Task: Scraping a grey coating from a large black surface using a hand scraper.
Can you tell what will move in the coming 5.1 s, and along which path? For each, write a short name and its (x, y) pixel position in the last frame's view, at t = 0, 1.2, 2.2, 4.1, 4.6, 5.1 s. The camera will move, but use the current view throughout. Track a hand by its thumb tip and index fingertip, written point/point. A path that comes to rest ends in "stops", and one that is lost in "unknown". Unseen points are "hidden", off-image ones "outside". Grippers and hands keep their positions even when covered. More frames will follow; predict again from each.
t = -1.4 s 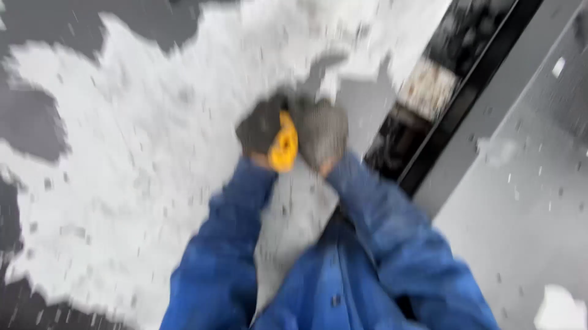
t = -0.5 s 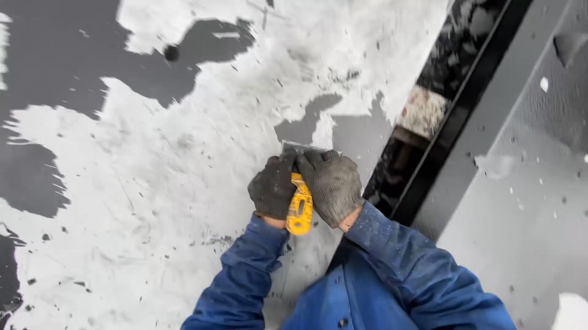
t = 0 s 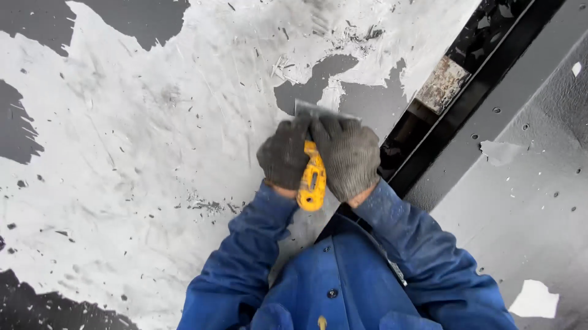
yellow-handled scraper: (314, 156) (310, 164) (295, 167) hidden hidden hidden
left hand: (306, 139)/(307, 125) (295, 138)/(291, 113) (286, 140)/(280, 125) (255, 128)/(229, 104) (262, 132)/(237, 110) (260, 129)/(236, 107)
right hand: (312, 128)/(324, 133) (297, 129)/(308, 132) (294, 139)/(295, 136) unknown

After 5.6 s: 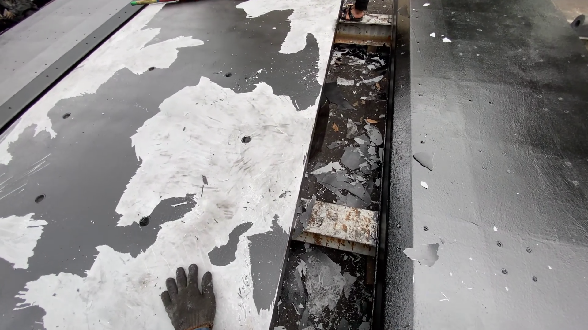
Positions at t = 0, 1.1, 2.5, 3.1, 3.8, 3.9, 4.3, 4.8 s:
yellow-handled scraper: hidden (358, 316) (252, 242) (211, 278) (230, 242) (226, 244) (231, 229) (228, 224)
left hand: (209, 276)/(193, 269) (314, 308)/(320, 289) (148, 296)/(123, 304) stops
right hand: (343, 299)/(349, 294) (353, 311)/(359, 291) (248, 243)/(256, 236) (205, 291)/(205, 269) (217, 262)/(218, 248) (220, 262)/(224, 247) (218, 254)/(226, 246) (224, 248)/(222, 244)

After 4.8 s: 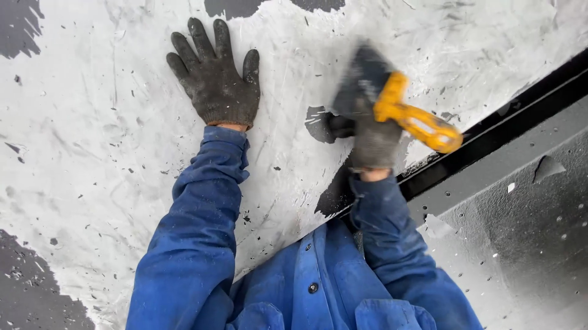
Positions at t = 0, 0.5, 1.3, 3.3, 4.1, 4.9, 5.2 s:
yellow-handled scraper: (389, 101) (398, 100) (385, 95) (400, 126) (379, 117) (400, 119) (377, 111)
right hand: (353, 110)/(354, 105) (362, 105)/(374, 101) (349, 102)/(355, 102) (362, 126)/(367, 121) (354, 122)/(370, 111) (375, 118)/(380, 119) (354, 121)/(370, 106)

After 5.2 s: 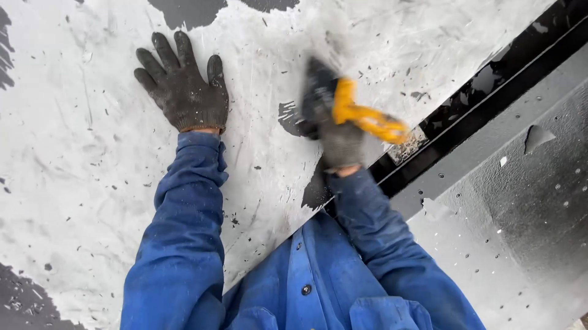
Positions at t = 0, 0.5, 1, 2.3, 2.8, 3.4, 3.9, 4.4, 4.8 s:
yellow-handled scraper: (345, 103) (388, 107) (390, 107) (325, 163) (334, 157) (312, 186) (312, 159) (304, 196) (312, 190)
left hand: (215, 62)/(176, 38) (212, 60)/(173, 35) (211, 61)/(171, 37) (223, 62)/(186, 37) (223, 62)/(186, 37) (220, 63)/(183, 40) (236, 76)/(198, 49) (286, 181)/(301, 151) (284, 164)/(303, 143)
right hand: (325, 116)/(338, 99) (366, 108)/(377, 113) (364, 103)/(373, 96) (330, 147)/(327, 130) (328, 143)/(333, 121) (323, 151)/(319, 138) (314, 142)/(313, 124) (302, 167)/(299, 149) (299, 177)/(304, 145)

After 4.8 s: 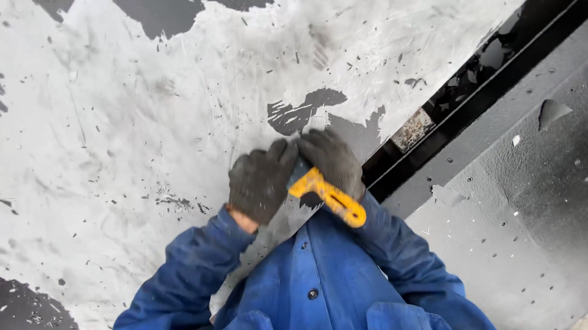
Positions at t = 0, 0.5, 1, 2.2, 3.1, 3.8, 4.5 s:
yellow-handled scraper: (310, 183) (311, 190) (313, 185) (315, 176) (319, 168) (319, 179) (313, 166)
left hand: (278, 159)/(295, 134) (280, 166)/(297, 139) (279, 158)/(298, 129) (285, 164)/(298, 135) (290, 159)/(300, 128) stops
right hand: (294, 171)/(295, 137) (293, 183)/(297, 142) (297, 160)/(297, 132) (301, 156)/(295, 134) (301, 155)/(298, 132) (298, 160)/(297, 136) (299, 184)/(302, 130)

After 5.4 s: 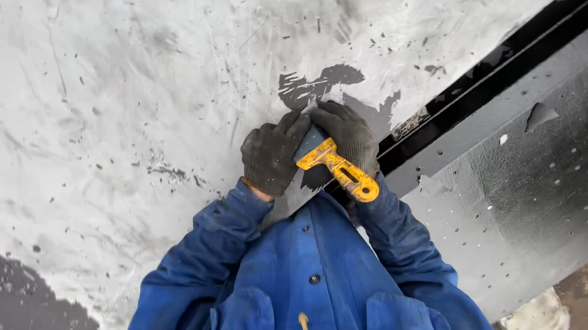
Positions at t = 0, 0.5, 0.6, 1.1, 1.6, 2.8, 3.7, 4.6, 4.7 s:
yellow-handled scraper: (321, 155) (323, 146) (324, 161) (326, 142) (329, 140) (330, 140) (338, 138) (338, 145) (341, 128)
left hand: (298, 143)/(308, 110) (293, 142)/(309, 113) (297, 147)/(309, 115) (300, 130)/(309, 101) (296, 138)/(312, 106) (303, 137)/(316, 107) (310, 126)/(322, 94) (310, 133)/(321, 102) (310, 124)/(322, 95)
right hand: (303, 163)/(311, 111) (310, 152)/(317, 113) (316, 144)/(315, 111) (313, 123)/(310, 95) (319, 154)/(318, 110) (314, 151)/(322, 112) (331, 149)/(326, 104) (322, 146)/(325, 105) (332, 136)/(334, 100)

